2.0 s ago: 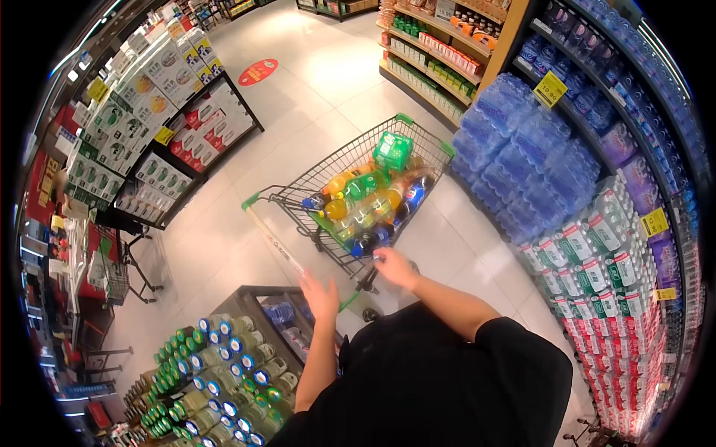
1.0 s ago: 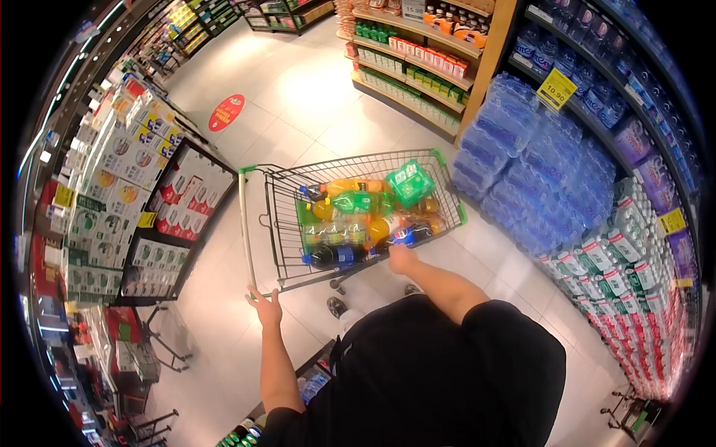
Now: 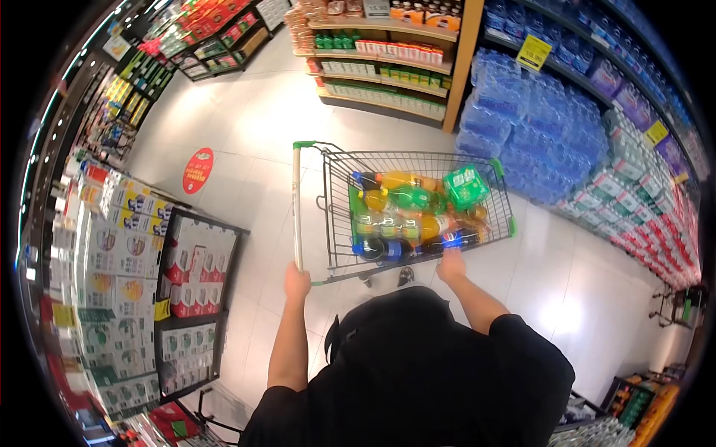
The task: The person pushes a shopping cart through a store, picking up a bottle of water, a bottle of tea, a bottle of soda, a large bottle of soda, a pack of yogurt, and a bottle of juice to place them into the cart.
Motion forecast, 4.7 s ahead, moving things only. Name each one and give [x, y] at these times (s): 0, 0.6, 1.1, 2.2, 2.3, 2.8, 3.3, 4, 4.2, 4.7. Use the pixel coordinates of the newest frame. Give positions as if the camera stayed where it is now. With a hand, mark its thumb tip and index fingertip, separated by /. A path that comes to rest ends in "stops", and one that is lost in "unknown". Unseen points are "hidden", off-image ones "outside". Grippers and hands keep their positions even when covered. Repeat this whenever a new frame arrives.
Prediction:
wire shopping cart with green trim: [403, 212] [398, 223] [395, 230] [380, 275] [379, 276] [367, 292] [397, 306] [458, 320] [470, 326] [493, 336]
left hand: [304, 269]/[296, 264] [305, 222]/[301, 217] [305, 223]/[301, 210] [274, 238]/[273, 232] [273, 234]/[271, 230] [275, 222]/[272, 217] [310, 235]/[307, 229] [397, 240]/[397, 233] [415, 249]/[415, 241] [452, 276]/[446, 262]
right hand: [443, 262]/[446, 252] [423, 281]/[435, 267] [290, 267]/[301, 263] [288, 349]/[292, 351] [280, 347]/[285, 349] [249, 327]/[252, 329] [279, 343]/[284, 348] [340, 360]/[344, 362] [360, 367]/[363, 368] [390, 381]/[395, 384]

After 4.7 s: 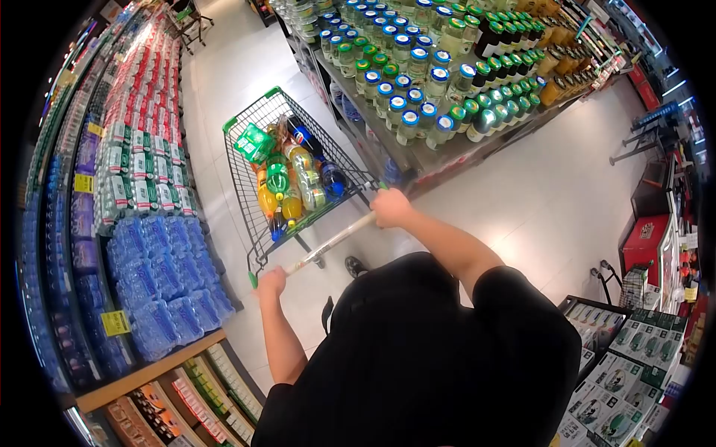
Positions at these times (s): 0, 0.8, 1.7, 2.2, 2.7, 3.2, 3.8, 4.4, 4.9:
wire shopping cart with green trim: [293, 181] [289, 170] [286, 167] [286, 167] [286, 167] [286, 167] [286, 167] [279, 165] [276, 153]
clear glass bottle with blue cap and green label: [440, 133] [439, 131] [392, 158] [363, 151] [356, 153] [321, 229] [276, 230] [277, 148] [262, 127]
left hand: [278, 264]/[278, 274] [274, 264]/[274, 274] [374, 192]/[339, 153] [370, 197]/[386, 193] [377, 208]/[393, 197] [339, 245]/[318, 220] [283, 252]/[265, 234] [284, 246]/[284, 259] [270, 229]/[272, 242]
right hand: [382, 219]/[382, 212] [438, 131]/[450, 112] [429, 124]/[417, 119] [377, 145]/[351, 122] [381, 148]/[332, 134] [331, 246]/[313, 208] [293, 214]/[307, 198] [280, 149]/[299, 144] [288, 168]/[289, 155]

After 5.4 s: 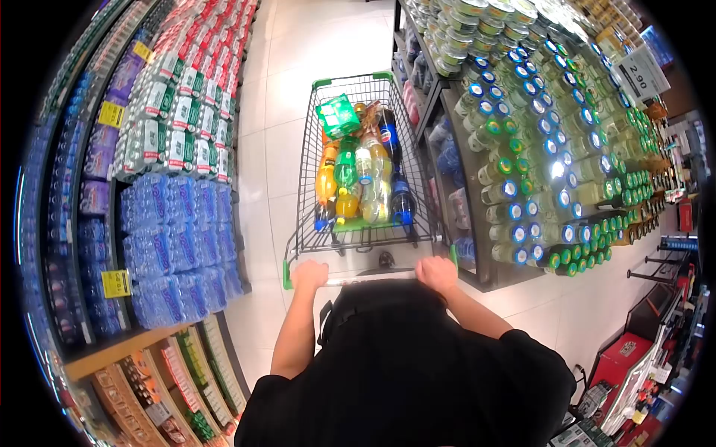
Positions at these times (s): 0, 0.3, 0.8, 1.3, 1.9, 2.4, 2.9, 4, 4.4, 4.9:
wire shopping cart with green trim: [360, 173] [357, 159] [341, 121] [328, 83] [322, 51] [319, 33] [320, 22] [347, 1] outside outside
left hand: [323, 262]/[315, 268] [313, 240]/[310, 248] [294, 180]/[293, 189] [275, 121]/[271, 122] [271, 83]/[265, 86] [261, 53]/[257, 53] [264, 38]/[261, 31] outside outside outside
right hand: [418, 260]/[426, 266] [416, 243]/[421, 251] [396, 184]/[402, 192] [370, 121]/[377, 130] [343, 70]/[351, 80] [313, 58]/[318, 53] [298, 41]/[300, 29] [309, 5]/[315, 6] outside outside

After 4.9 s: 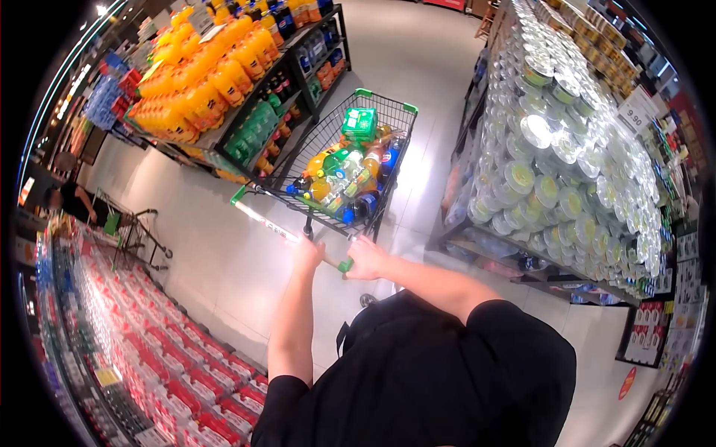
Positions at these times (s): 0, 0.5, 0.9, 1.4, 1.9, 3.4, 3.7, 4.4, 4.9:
wire shopping cart with green trim: [345, 173] [357, 146] [369, 138] [385, 123] [391, 103] [366, 70] [354, 68] [340, 68] [341, 68]
left hand: [321, 242]/[298, 230] [343, 204]/[325, 201] [328, 163]/[317, 165] [317, 122]/[310, 126] [338, 95]/[332, 105] [320, 64]/[314, 73] [307, 64]/[301, 73] [295, 59]/[294, 61] [263, 38]/[256, 39]
right hand: [348, 271]/[353, 257] [364, 235]/[365, 229] [386, 203]/[381, 193] [408, 171]/[408, 161] [417, 138]/[416, 133] [389, 86]/[388, 85] [372, 79]/[370, 78] [364, 76]/[364, 77] [363, 73]/[363, 74]

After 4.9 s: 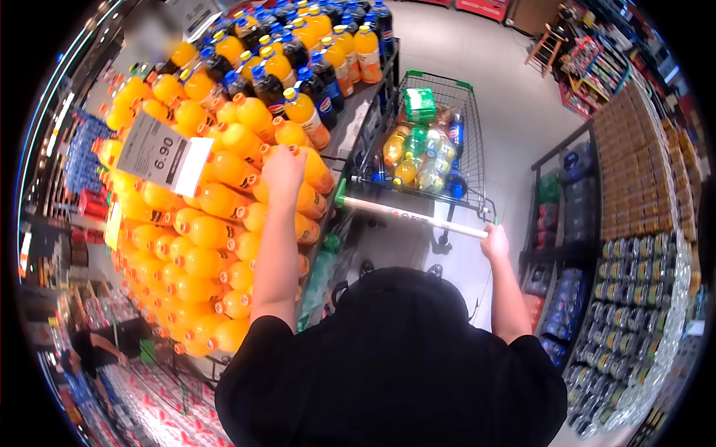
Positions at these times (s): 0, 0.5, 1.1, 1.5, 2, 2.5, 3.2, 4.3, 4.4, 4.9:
large orange juice bottle with orange cap: [312, 170] [323, 154] [437, 243] [473, 207] [420, 208] [388, 237] [422, 174] [403, 126] stops
left hand: [305, 150]/[288, 151] [326, 128]/[310, 127] [450, 172]/[449, 164] [457, 227]/[462, 197] [403, 217]/[429, 209] [339, 213]/[392, 240] [353, 215]/[371, 220] [397, 201]/[398, 187] [395, 197]/[392, 180] [368, 181]/[357, 162]
right hand: [488, 234]/[486, 231] [473, 268]/[494, 243] [499, 249]/[422, 245] [497, 228]/[487, 191] [419, 257]/[445, 197] [446, 198]/[429, 186] [387, 115]/[400, 112] [470, 181]/[477, 169] [480, 209]/[487, 198] [491, 216]/[490, 216]

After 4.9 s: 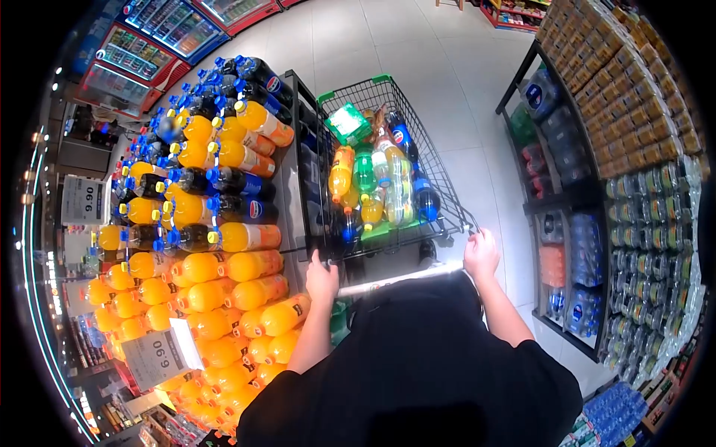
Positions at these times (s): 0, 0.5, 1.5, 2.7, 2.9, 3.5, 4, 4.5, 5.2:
wire shopping cart with green trim: [380, 173] [381, 152] [369, 58] [352, 12] [350, 11] [342, 10] [329, 11] [307, 19] [271, 39]
left hand: [334, 265]/[315, 250] [344, 233]/[328, 219] [344, 84]/[334, 78] [312, 22]/[310, 30] [307, 20]/[305, 28] [295, 17]/[295, 23] [291, 20]/[291, 26] [291, 25]/[291, 32] [300, 25]/[296, 32]
right hand: [472, 238]/[471, 237] [483, 197]/[479, 199] [443, 60]/[445, 65] [380, 18]/[387, 20] [371, 15]/[378, 17] [358, 15]/[364, 16] [355, 8]/[361, 9] [348, 2]/[353, 3] outside/[314, 0]

